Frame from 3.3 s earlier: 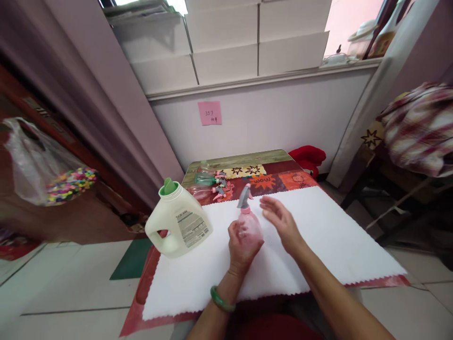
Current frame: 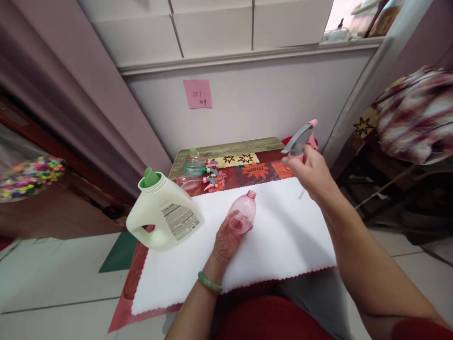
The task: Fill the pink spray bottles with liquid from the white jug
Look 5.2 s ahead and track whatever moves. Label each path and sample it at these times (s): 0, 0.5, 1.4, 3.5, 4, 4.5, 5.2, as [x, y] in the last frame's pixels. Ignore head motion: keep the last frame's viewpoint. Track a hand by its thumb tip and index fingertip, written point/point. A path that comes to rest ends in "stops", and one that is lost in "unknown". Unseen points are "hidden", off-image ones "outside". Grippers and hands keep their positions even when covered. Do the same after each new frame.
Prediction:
pink spray bottle body: [242, 212] [242, 209] [246, 201] stops
grey and pink spray head with tube: [291, 188] [296, 196] stops
white jug with green spout: [166, 214] [166, 214] [166, 214] [174, 215] [185, 225] [176, 229] [165, 223]
left hand: [229, 216]/[237, 212] [239, 221]/[235, 207] [254, 211]/[237, 194] [148, 224]/[144, 226] [156, 227]/[151, 224] [139, 251]/[144, 237] [122, 248]/[132, 229]

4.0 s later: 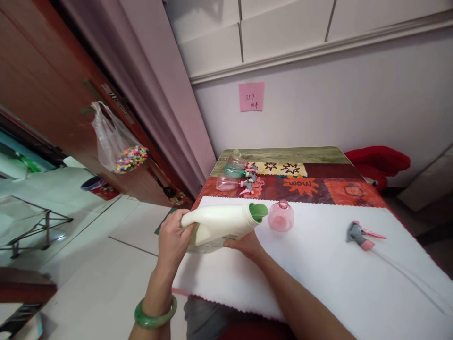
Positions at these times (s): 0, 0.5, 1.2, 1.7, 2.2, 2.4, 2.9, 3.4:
white jug with green spout: [218, 226] [209, 226] [202, 220] [205, 221] [209, 218] [211, 217] [213, 214] [211, 213]
left hand: [195, 219]/[192, 215] [180, 236]/[186, 222] [169, 232]/[178, 215] [178, 232]/[181, 218] [185, 228]/[184, 217] [187, 227]/[185, 218] [190, 222]/[188, 213] [191, 220]/[186, 214]
right hand: [224, 246]/[225, 221] [224, 247]/[224, 224] [229, 229]/[232, 214] [252, 221]/[247, 220] [258, 220]/[251, 219] stops

